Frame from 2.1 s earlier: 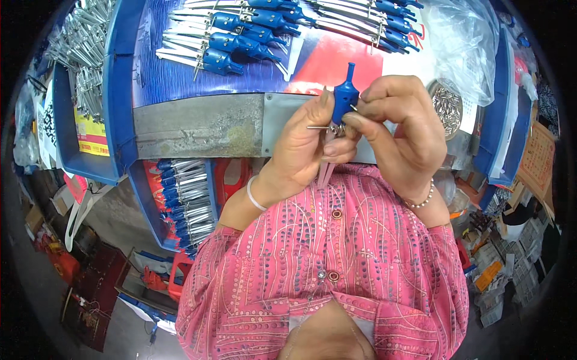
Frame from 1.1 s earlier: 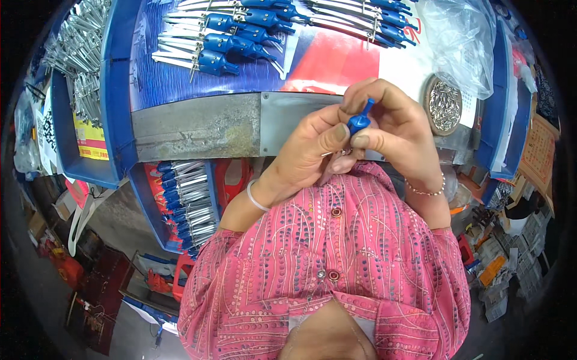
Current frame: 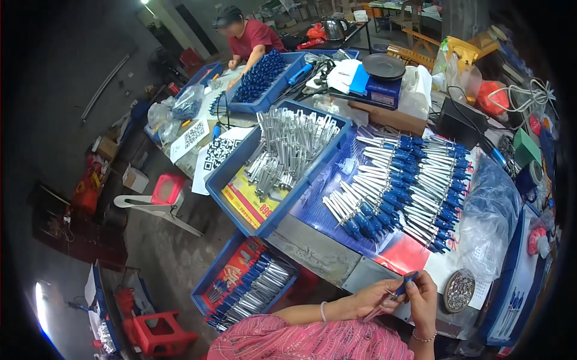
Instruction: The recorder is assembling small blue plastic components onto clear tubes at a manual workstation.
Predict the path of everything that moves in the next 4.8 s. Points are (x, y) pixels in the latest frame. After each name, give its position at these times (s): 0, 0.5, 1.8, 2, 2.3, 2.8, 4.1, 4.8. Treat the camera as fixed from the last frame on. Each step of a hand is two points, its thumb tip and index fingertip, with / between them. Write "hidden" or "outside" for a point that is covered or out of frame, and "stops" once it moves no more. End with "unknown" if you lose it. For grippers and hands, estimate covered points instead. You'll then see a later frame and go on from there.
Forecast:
drafting compass with blue head: (393, 294) (383, 297) (392, 299) (391, 300) (388, 300) (390, 301) (392, 305) (490, 314)
left hand: (400, 278)/(404, 291) (391, 282)/(398, 296) (399, 280)/(410, 294) (397, 279)/(408, 292) (394, 280)/(403, 291) (397, 283)/(402, 291) (403, 289)/(409, 294) (442, 309)/(446, 283)
right hand: (409, 281)/(408, 279) (426, 299)/(427, 292) (454, 294)/(457, 290) (420, 297)/(424, 287) (411, 293)/(417, 282) (410, 295)/(417, 279) (417, 283)/(410, 284) (496, 317)/(498, 309)

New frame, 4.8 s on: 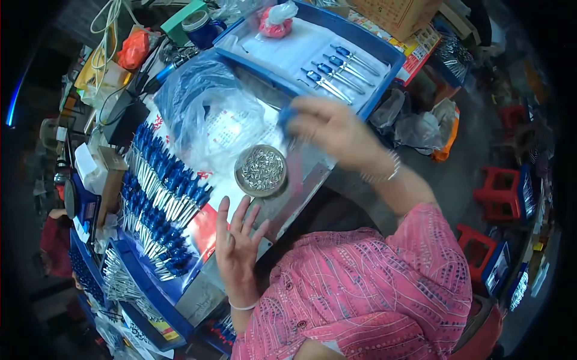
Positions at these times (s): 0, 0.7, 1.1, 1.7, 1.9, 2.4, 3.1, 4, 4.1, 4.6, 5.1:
drafting compass with blue head: (290, 137) (319, 82) (319, 87) (326, 88) (329, 81) (347, 65) stops
metal compass legs with cross screw: hidden hidden hidden hidden hidden hidden (143, 310) (135, 301) (137, 304) (143, 325) (209, 284)
left hand: (231, 235)/(229, 199) (262, 240)/(266, 228) (260, 239)/(264, 228) (259, 237)/(265, 226) (259, 238)/(266, 226) (201, 275)/(202, 263) (144, 315)/(143, 312) (140, 308)/(142, 307) (142, 312)/(144, 311) (146, 331)/(146, 329) (216, 303)/(213, 293)
right hand: (291, 133)/(286, 123) (306, 75)/(305, 70) (312, 82)/(312, 72) (318, 84)/(319, 76) (314, 80)/(315, 78) (318, 65)/(318, 61) (239, 239)/(237, 231) (249, 255)/(245, 247) (253, 254)/(247, 247) (260, 260)/(249, 254) (196, 277)/(194, 267)

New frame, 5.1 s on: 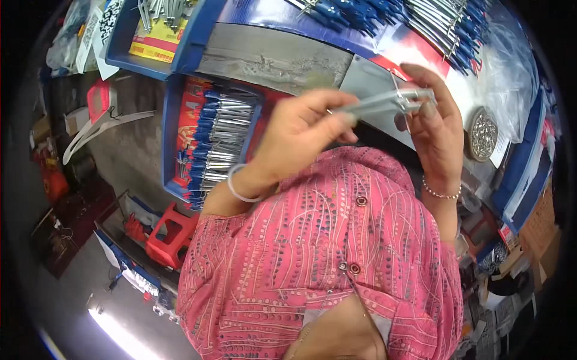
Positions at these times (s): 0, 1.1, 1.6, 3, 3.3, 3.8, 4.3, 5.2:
metal compass legs with cross screw: (383, 103) (402, 125) (420, 126) (439, 144) (445, 140) (447, 136) (407, 120) (421, 137)
left hand: (348, 120)/(354, 104) (144, 8)/(140, 9) (407, 145)/(419, 116) (451, 116)/(455, 136) (455, 110)/(462, 136) (456, 102)/(464, 129) (417, 84)/(426, 107) (426, 103)/(434, 124)
right hand: (425, 100)/(408, 75) (428, 113)/(422, 105) (451, 125)/(441, 112) (462, 127)/(462, 139) (474, 121)/(466, 129) (487, 129)/(477, 125) (504, 83)/(507, 73) (492, 52)/(492, 40)

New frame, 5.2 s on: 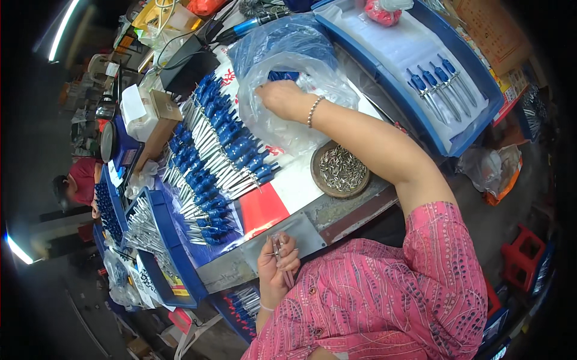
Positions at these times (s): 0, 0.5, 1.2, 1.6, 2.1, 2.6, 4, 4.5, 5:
metal compass legs with cross screw: (281, 259) (279, 264) (272, 268) (275, 269) (276, 268) (283, 266) (292, 261) (290, 256) (289, 253)
left hand: (268, 237)/(281, 242) (267, 243)/(280, 249) (260, 249)/(276, 251) (263, 250)/(279, 253) (267, 248)/(282, 253) (268, 241)/(289, 243) (275, 235)/(294, 239) (272, 231)/(292, 234) (271, 225)/(290, 229)
right hand: (270, 102)/(260, 95) (290, 106)/(280, 96) (275, 225)/(272, 215) (269, 215)/(270, 217) (269, 217)/(267, 222) (269, 227)/(270, 232) (274, 221)/(274, 226) (271, 214)/(270, 220) (267, 213)/(268, 218)

